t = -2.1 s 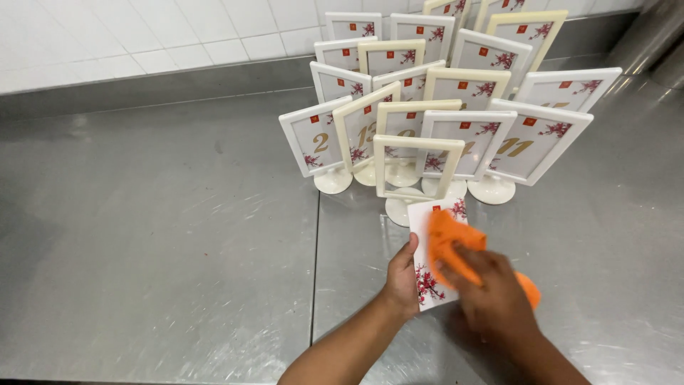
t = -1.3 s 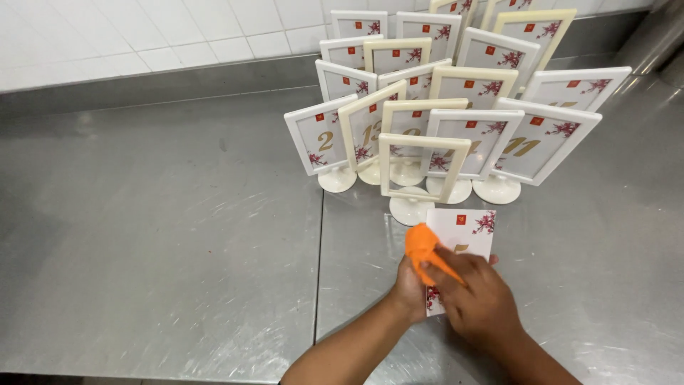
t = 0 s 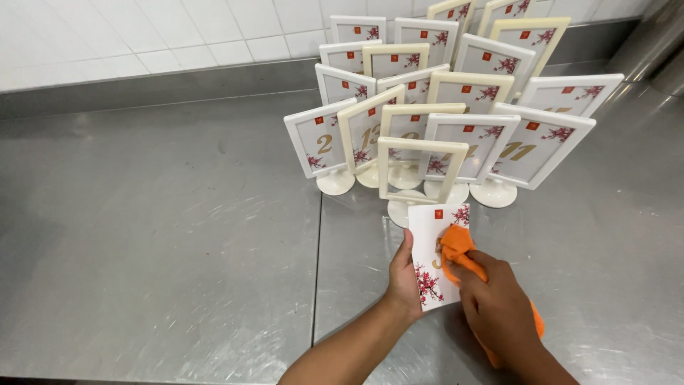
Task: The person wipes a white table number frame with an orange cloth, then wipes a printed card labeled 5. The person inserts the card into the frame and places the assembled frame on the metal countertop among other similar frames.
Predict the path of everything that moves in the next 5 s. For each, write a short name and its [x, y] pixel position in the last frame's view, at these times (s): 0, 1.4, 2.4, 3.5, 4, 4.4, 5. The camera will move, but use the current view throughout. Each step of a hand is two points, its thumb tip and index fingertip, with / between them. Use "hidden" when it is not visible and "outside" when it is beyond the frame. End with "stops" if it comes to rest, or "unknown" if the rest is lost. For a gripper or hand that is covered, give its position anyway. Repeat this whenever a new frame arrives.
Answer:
orange cloth: [466, 262] [435, 268] [533, 262] [565, 304] stops
printed number 5 card: [439, 257] [448, 257] [453, 262] [514, 251] stops
cream table number frame with round base: [417, 178] [417, 178] [417, 178] [417, 178] [417, 178] [424, 200] [457, 224]
left hand: [408, 228]/[452, 224] [397, 230]/[467, 235] [439, 258]/[456, 245] [413, 221]/[418, 220] [393, 209]/[369, 185] [381, 206]/[387, 207] [412, 226]/[414, 227]
right hand: [469, 287]/[453, 264] [445, 298]/[422, 284] [497, 272]/[498, 241] [538, 258]/[558, 226] [442, 226]/[457, 184] [450, 243]/[463, 207] [472, 229]/[478, 229]

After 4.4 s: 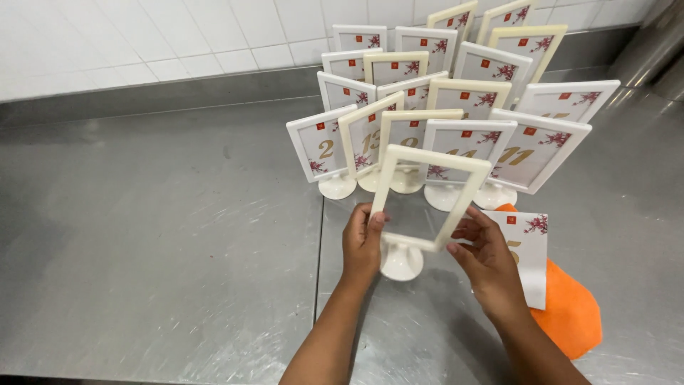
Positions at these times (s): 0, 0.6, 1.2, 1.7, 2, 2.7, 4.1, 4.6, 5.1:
printed number 5 card: [517, 258] [517, 258] [509, 257] [514, 258] [641, 195] [581, 175] [499, 220] [484, 225] [443, 210]
cream table number frame with round base: [423, 205] [456, 229] [444, 219] [443, 223] [450, 232] [457, 242] [461, 249] [464, 245] [439, 222]
left hand: [381, 211]/[387, 212] [411, 231]/[414, 231] [403, 219]/[404, 223] [404, 221]/[405, 226] [409, 226]/[410, 231] [416, 234]/[418, 238] [419, 238]/[420, 244] [417, 236]/[420, 240] [407, 225]/[404, 222]
right hand: [449, 248]/[462, 213] [472, 234]/[477, 234] [535, 270]/[562, 226] [540, 260]/[540, 253] [638, 228]/[663, 208] [585, 203]/[605, 191] [557, 216]/[569, 197] [557, 218]/[557, 206] [459, 223]/[461, 201]

